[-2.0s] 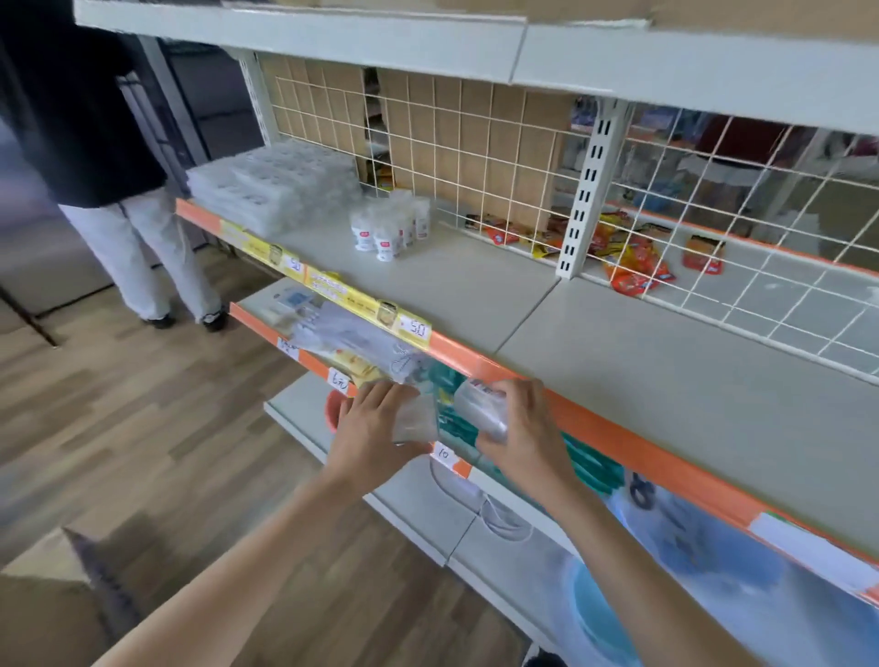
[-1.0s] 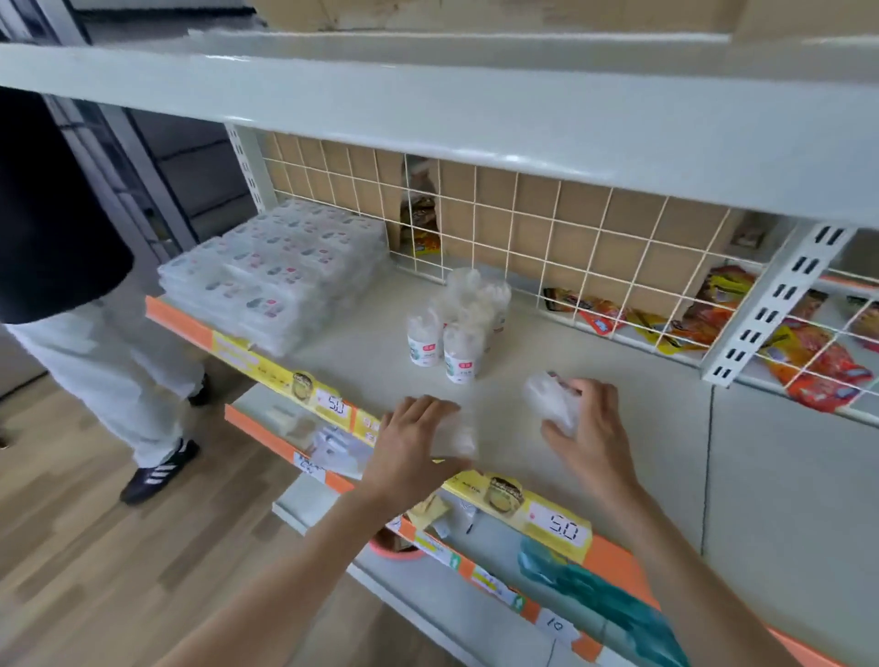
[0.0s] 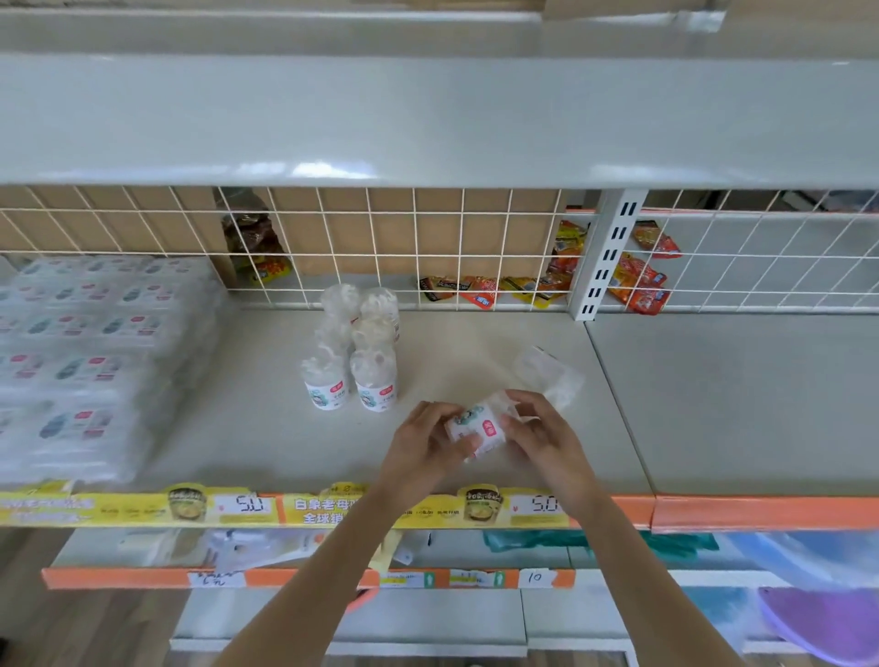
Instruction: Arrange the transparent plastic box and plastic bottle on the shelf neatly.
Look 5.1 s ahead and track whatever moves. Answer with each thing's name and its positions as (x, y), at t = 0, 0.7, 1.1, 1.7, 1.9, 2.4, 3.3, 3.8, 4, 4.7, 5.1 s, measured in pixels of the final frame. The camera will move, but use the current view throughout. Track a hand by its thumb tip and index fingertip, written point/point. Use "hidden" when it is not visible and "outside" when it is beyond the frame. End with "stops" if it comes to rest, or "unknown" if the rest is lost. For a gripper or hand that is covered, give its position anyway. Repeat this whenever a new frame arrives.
small clear plastic bottle: (479, 426) (358, 424) (319, 420) stops
small clear plastic bottle: (548, 375) (548, 375) (548, 375) (552, 372) (552, 364) (475, 437) (394, 426) (370, 426) stops
left hand: (480, 439)/(469, 416) (324, 480)/(324, 482) (330, 503)/(341, 498) (447, 462)/(454, 459) (446, 465)/(456, 450) (469, 465)/(453, 417) (367, 488)/(368, 488) (417, 515)/(434, 495) (518, 535)/(522, 524) outside outside
right hand: (500, 415)/(501, 395) (348, 437)/(337, 386) (319, 419)/(321, 379) (551, 395)/(567, 355) (569, 390)/(569, 351) (503, 407)/(489, 405) (392, 444)/(388, 388) (462, 461)/(451, 433) (590, 539)/(568, 506) outside outside

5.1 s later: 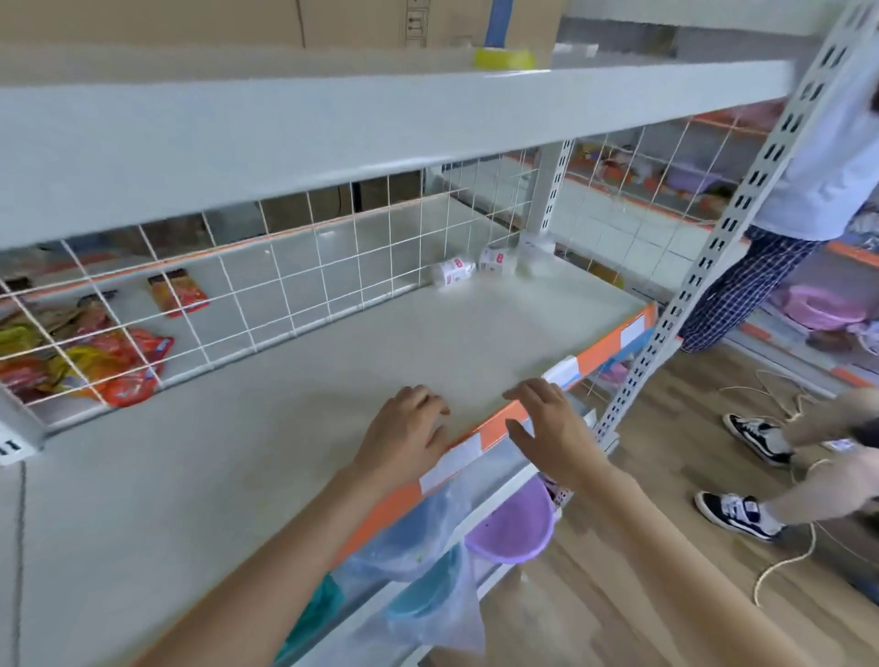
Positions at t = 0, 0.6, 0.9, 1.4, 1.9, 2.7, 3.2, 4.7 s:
small clear plastic bottle: (452, 271) (452, 271) (464, 273) (479, 308) (477, 355) outside outside outside
small clear plastic bottle: (533, 263) (533, 263) (533, 263) (538, 250) (518, 315) (287, 561) outside outside
left hand: (438, 424)/(442, 421) (452, 346)/(448, 348) (481, 278)/(472, 261) (501, 298)/(472, 288) (520, 343)/(473, 331) (255, 645)/(166, 641) outside outside
right hand: (513, 422)/(506, 396) (503, 343)/(497, 335) (550, 307)/(545, 299) (537, 255)/(545, 240) (541, 334)/(524, 309) (319, 585)/(270, 542) outside outside

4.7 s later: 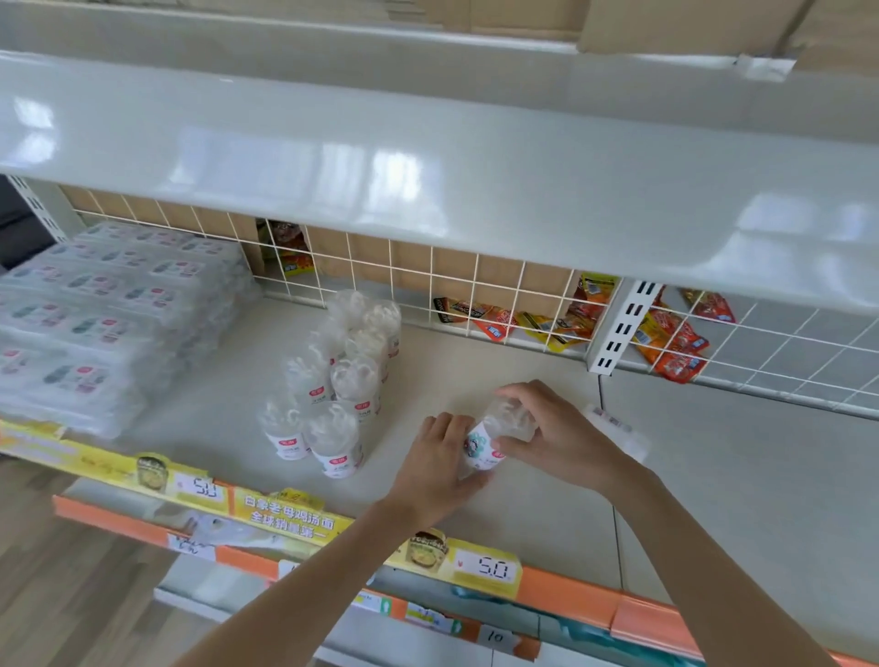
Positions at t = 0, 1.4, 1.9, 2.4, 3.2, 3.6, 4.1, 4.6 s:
small clear plastic bottle: (494, 435) (427, 339) stops
small clear plastic bottle: (619, 435) (514, 467) (504, 467) (486, 446) (417, 377) stops
left hand: (494, 469)/(476, 428) (512, 480)/(507, 438) (502, 496)/(486, 449) (493, 484)/(470, 442) (457, 504)/(462, 491) (700, 600)/(685, 585) outside outside
right hand: (494, 440)/(492, 389) (517, 499)/(516, 438) (512, 464)/(521, 436) (470, 457)/(481, 406) (497, 441)/(495, 407) outside/(799, 651) outside outside

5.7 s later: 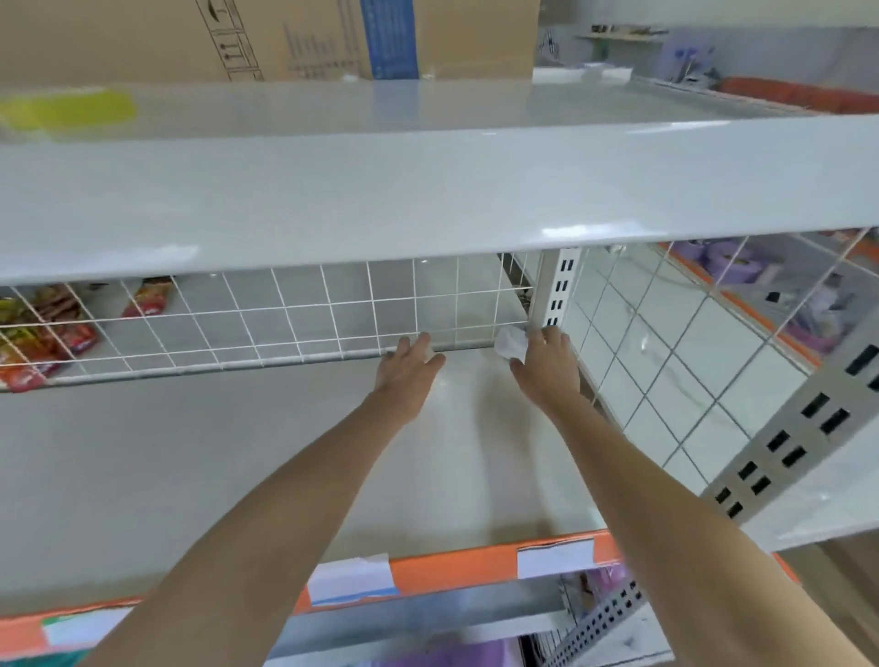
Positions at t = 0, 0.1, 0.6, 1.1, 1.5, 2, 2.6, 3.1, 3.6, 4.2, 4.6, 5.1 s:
small clear plastic bottle: (423, 360) (423, 385) (292, 515) outside outside outside outside outside outside outside outside outside
small clear plastic bottle: (512, 344) (512, 344) (380, 463) (111, 614) outside outside outside outside outside outside outside outside
left hand: (413, 387)/(439, 350) (419, 405)/(422, 362) (316, 527)/(290, 481) outside outside outside outside outside outside outside outside outside
right hand: (515, 355)/(531, 330) (512, 356)/(529, 329) (390, 495)/(398, 449) (111, 666)/(117, 575) outside outside outside outside outside outside outside outside

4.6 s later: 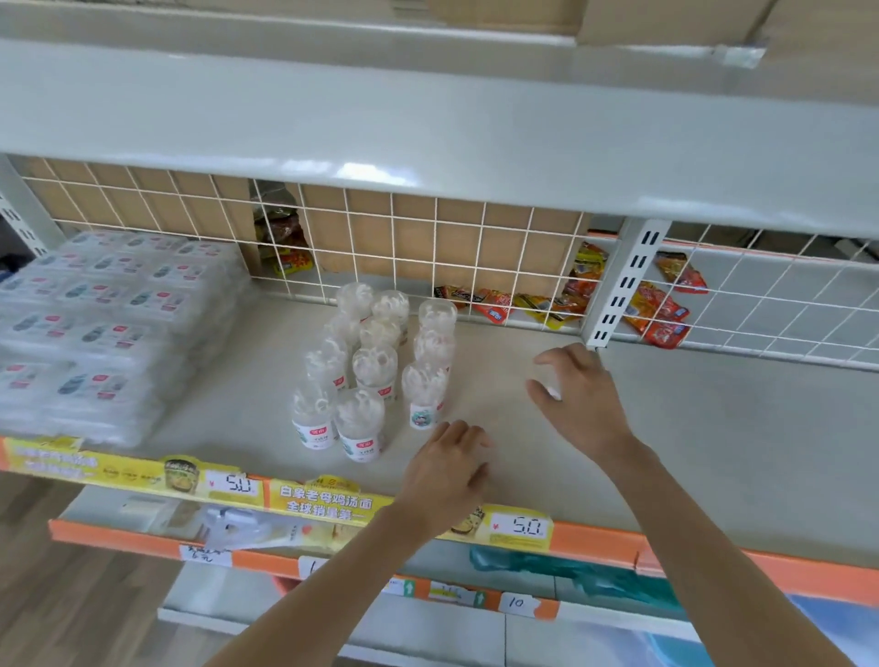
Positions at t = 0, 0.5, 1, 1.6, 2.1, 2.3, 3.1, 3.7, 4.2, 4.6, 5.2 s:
small clear plastic bottle: (437, 319) (437, 319) (437, 319) (437, 319) (437, 319) (439, 319) (437, 309) (438, 311) (440, 313) (438, 310) (428, 302)
small clear plastic bottle: (552, 385) (514, 441) (517, 445) (413, 430) stops
left hand: (481, 456)/(485, 440) (516, 471)/(515, 411) (537, 484)/(504, 443) (369, 419)/(376, 404) (322, 349)/(330, 344) (339, 297)/(330, 285) (370, 283)/(349, 280) (364, 298)/(373, 271) (368, 302)/(377, 270) (383, 299)/(390, 269) (350, 334)/(360, 311)
right hand: (529, 379)/(538, 357) (525, 436)/(536, 426) (537, 419)/(529, 422) (399, 452)/(423, 393) (433, 366)/(444, 351) (435, 321)/(460, 307) (423, 294)/(454, 301) (426, 317)/(423, 277) (398, 309)/(406, 282) (435, 317)/(440, 296) (413, 349)/(420, 326)

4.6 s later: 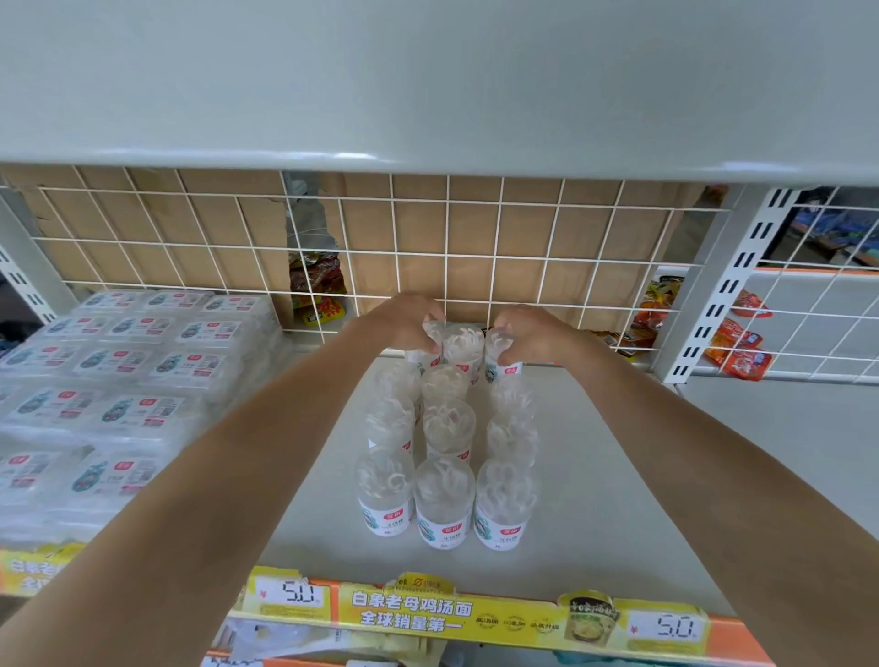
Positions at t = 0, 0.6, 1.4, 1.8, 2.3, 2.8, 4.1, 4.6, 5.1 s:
small clear plastic bottle: (386, 494) (386, 494) (386, 494) (386, 494) (386, 494) (386, 494) (405, 485) (415, 450) (397, 463)
small clear plastic bottle: (445, 503) (445, 503) (445, 503) (445, 503) (445, 503) (445, 503) (457, 485) (464, 461) (448, 479)
small clear plastic bottle: (511, 402) (511, 393) (500, 384) (506, 376) (506, 373) (506, 373) (506, 373) (506, 373) hidden
small clear plastic bottle: (512, 441) (512, 441) (512, 441) (512, 441) (502, 429) (496, 420) (504, 416) hidden hidden
small clear plastic bottle: (504, 505) (504, 505) (504, 505) (504, 505) (504, 505) (504, 505) (505, 489) (510, 453) (491, 486)
small clear plastic bottle: (398, 382) (398, 380) (416, 367) (421, 362) (419, 370) (419, 370) (419, 370) (419, 370) hidden
small clear plastic bottle: (390, 425) (390, 425) (390, 425) (390, 425) (397, 421) (411, 411) (417, 406) hidden hidden
small clear plastic bottle: (449, 429) (449, 429) (449, 429) (449, 429) (449, 429) (453, 421) (462, 410) (462, 410) hidden
small clear plastic bottle: (445, 385) (445, 385) (457, 377) (460, 375) (462, 373) (462, 373) (462, 373) (462, 373) hidden
left hand: (441, 345)/(443, 311) (412, 388)/(416, 360) (440, 375)/(438, 345) (433, 362)/(426, 333) (410, 434)/(420, 391) (435, 427)/(438, 389) (440, 479)/(445, 416) (444, 467)/(428, 392) (249, 421)/(250, 384)
right hand: (499, 361)/(499, 338) (489, 402)/(489, 374) (472, 379)/(475, 349) (487, 380)/(493, 342) (480, 428)/(481, 401) (467, 429)/(467, 387) (473, 488)/(465, 425) (483, 465)/(497, 409) (353, 425)/(345, 398)

